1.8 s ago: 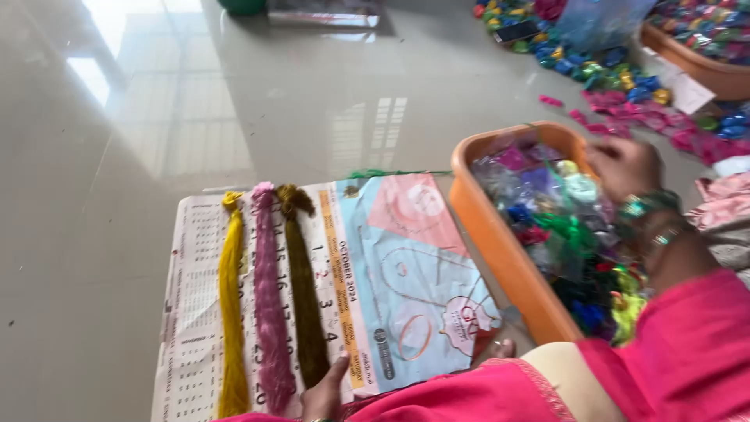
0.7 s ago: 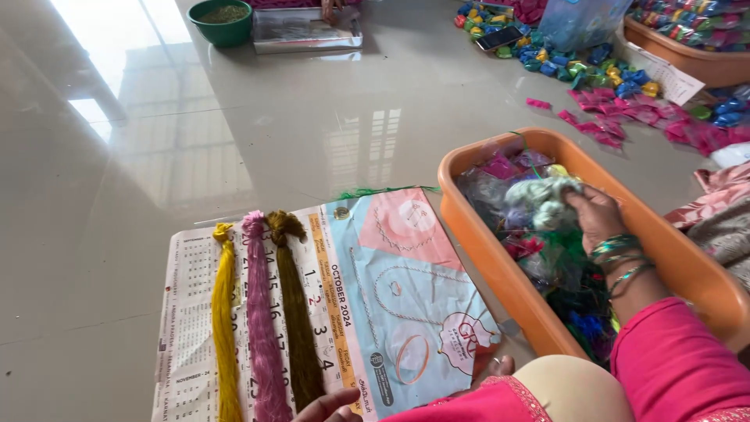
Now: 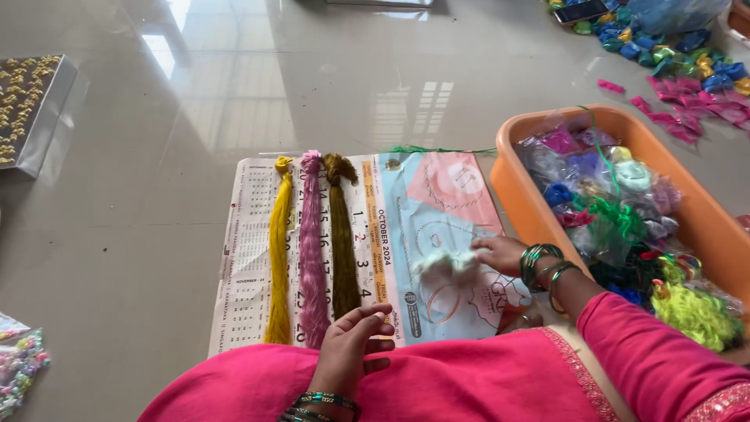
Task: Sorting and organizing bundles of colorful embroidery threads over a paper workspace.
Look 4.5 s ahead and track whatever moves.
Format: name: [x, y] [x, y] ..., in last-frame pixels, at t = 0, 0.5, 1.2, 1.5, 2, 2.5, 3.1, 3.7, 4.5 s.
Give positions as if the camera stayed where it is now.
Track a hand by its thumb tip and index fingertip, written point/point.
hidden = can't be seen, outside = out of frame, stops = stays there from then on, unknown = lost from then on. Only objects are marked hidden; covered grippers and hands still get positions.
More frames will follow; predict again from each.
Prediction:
pale mint-green thread bundle: [445, 268] [433, 261] [503, 213] [477, 227] [409, 289] [385, 292] [396, 309] [403, 295] [431, 279]
left hand: [379, 315]/[388, 308] [377, 318]/[385, 312] [378, 319]/[384, 314] [386, 294]/[389, 279] [395, 292]/[390, 279] [384, 288]/[379, 300] [380, 281]/[392, 282] [379, 269]/[393, 260] [437, 293]/[442, 269]
right hand: [480, 251]/[473, 245] [445, 272]/[446, 239] [514, 211]/[508, 208] [495, 230]/[481, 224] [416, 300]/[409, 285] [397, 310]/[395, 279] [420, 283]/[409, 267] [450, 246]/[435, 245] [457, 258]/[432, 249]

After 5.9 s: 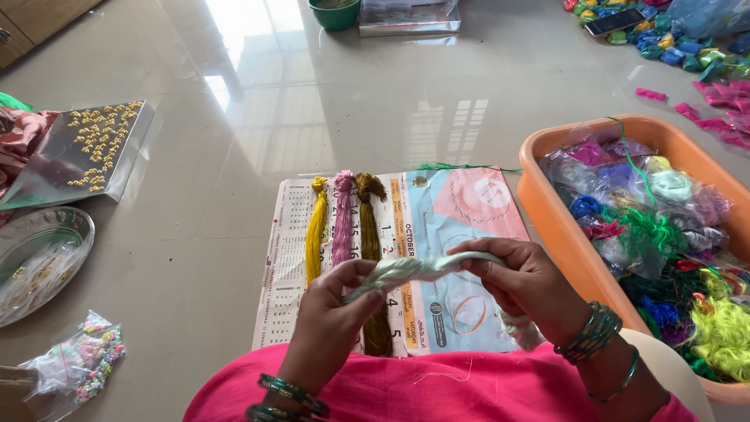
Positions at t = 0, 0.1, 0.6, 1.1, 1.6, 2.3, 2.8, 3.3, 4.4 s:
pale mint-green thread bundle: [428, 268] [432, 280] [487, 275] [435, 281] [432, 274] [405, 237] [409, 249] [411, 219] [490, 225]
left hand: [380, 283]/[384, 269] [371, 298]/[374, 293] [354, 298]/[356, 290] [416, 330]/[418, 323] [398, 314]/[403, 309] [382, 304]/[385, 298] [372, 250]/[363, 219] [444, 224]/[457, 236] [507, 265]/[448, 158]
right hand: [473, 265]/[450, 259] [474, 270]/[452, 268] [476, 257]/[473, 263] [513, 228]/[524, 220] [489, 303]/[497, 286] [472, 194]/[451, 184] [460, 193]/[455, 179] [533, 112]/[510, 110] [494, 199]/[484, 184]

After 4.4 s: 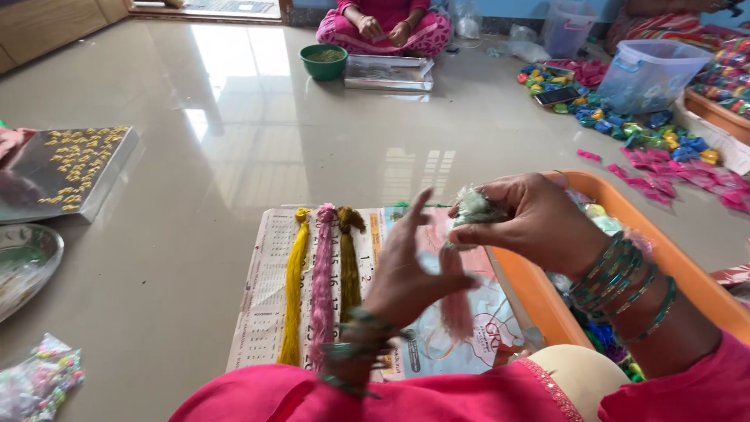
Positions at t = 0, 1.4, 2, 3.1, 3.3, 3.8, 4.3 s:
pale mint-green thread bundle: [459, 252] [453, 253] [454, 247] [391, 226] [379, 216] [406, 237] [445, 300]
left hand: [473, 293]/[424, 200] [404, 354]/[384, 320] [364, 335]/[331, 270] [368, 297]/[387, 299] [358, 294]/[378, 297] [396, 328]/[386, 316] [404, 313]/[374, 245]
right hand: [462, 234]/[454, 222] [482, 203]/[480, 192] [483, 206]/[479, 198] [446, 144]/[442, 145] [436, 152]/[434, 150] [432, 166]/[428, 157] [453, 265]/[444, 255]

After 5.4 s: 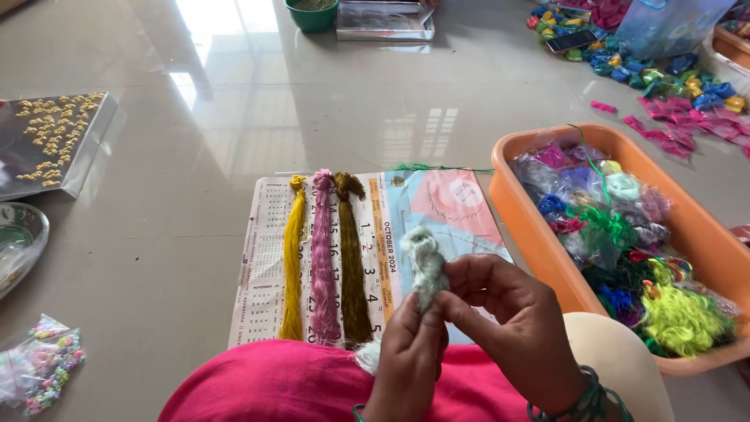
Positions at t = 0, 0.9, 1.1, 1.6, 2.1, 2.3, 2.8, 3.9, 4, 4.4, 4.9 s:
pale mint-green thread bundle: [425, 279] [421, 302] [422, 311] [429, 354] [428, 332] [430, 366] [429, 344] [448, 383] [454, 390] [415, 383] [405, 371]
left hand: [436, 306]/[447, 306] [424, 306]/[413, 294] [424, 321]/[416, 305] [426, 323]/[423, 335] [429, 335]/[419, 329] [415, 334]/[424, 341] [433, 354]/[413, 352] [436, 367]/[439, 367] [435, 363]/[440, 364] [413, 352]/[406, 350] [403, 342]/[405, 350]
right hand: [452, 303]/[448, 278] [428, 326]/[430, 290] [434, 338]/[432, 301] [457, 330]/[444, 314] [455, 344]/[445, 323] [456, 341]/[440, 329] [445, 379]/[448, 344] [472, 366]/[459, 351] [475, 364]/[457, 351] [425, 376]/[430, 344] [429, 364]/[420, 330]

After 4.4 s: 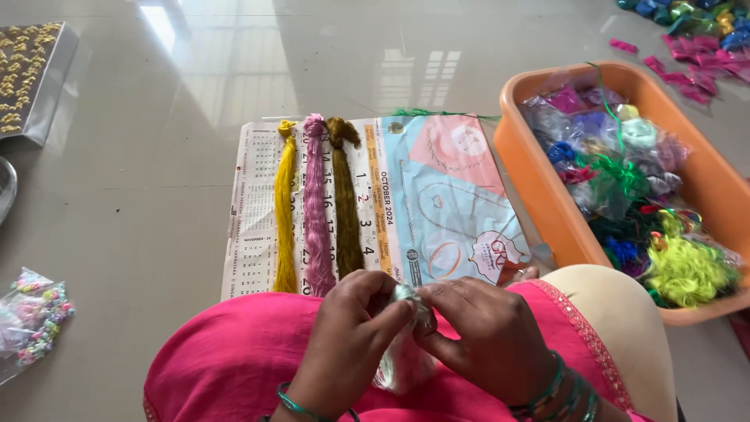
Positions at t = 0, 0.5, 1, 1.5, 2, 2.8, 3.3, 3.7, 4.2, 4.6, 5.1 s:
pale mint-green thread bundle: [407, 334] [397, 323] [421, 298] [407, 309] [427, 278] [425, 276] [438, 257] [445, 259] [452, 263] [463, 278] [459, 276]
left hand: [406, 303]/[398, 301] [394, 294]/[396, 302] [396, 272]/[409, 269] [398, 277]/[413, 286] [388, 256]/[406, 253] [437, 294]/[435, 255] [434, 284]/[427, 277] [412, 273]/[419, 301] [428, 279]/[443, 277] [421, 284]/[435, 283] [441, 308]/[441, 305]
right hand: [417, 327]/[423, 295] [422, 316]/[413, 281] [442, 294]/[431, 273] [425, 326]/[413, 267] [461, 261]/[447, 241] [451, 286]/[439, 263] [465, 271]/[451, 234] [481, 260]/[460, 232] [478, 249]/[460, 240] [494, 240]/[476, 246] [488, 245]/[472, 224]

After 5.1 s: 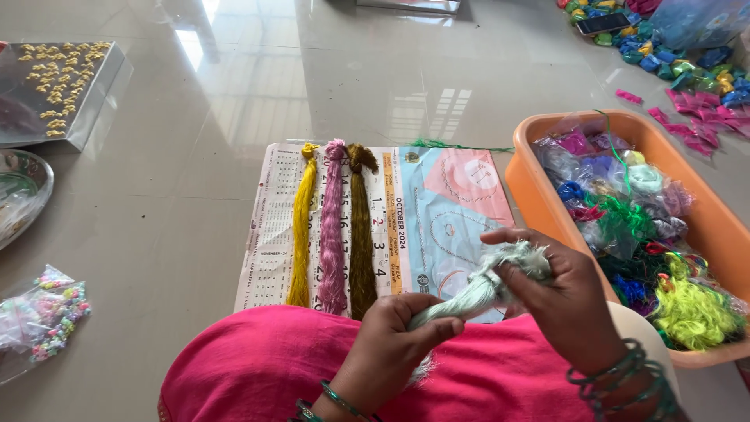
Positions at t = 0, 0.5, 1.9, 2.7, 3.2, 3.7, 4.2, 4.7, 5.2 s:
pale mint-green thread bundle: [475, 295] [484, 315] [451, 316] [508, 318] [460, 287] [388, 322] [390, 312] [439, 262] [428, 282]
left hand: [457, 324]/[456, 323] [455, 333]/[462, 330] [460, 343]/[451, 334] [497, 326]/[500, 338] [438, 308]/[446, 323] [417, 280]/[421, 284] [418, 251]/[405, 273] [439, 284]/[436, 265] [406, 304]/[412, 314]
right hand: [504, 267]/[489, 247] [517, 287]/[512, 277] [464, 344]/[424, 282] [516, 334]/[479, 273] [520, 259]/[499, 227] [549, 259]/[542, 240] [495, 306]/[483, 305] [447, 242]/[424, 247] [522, 204]/[507, 205]

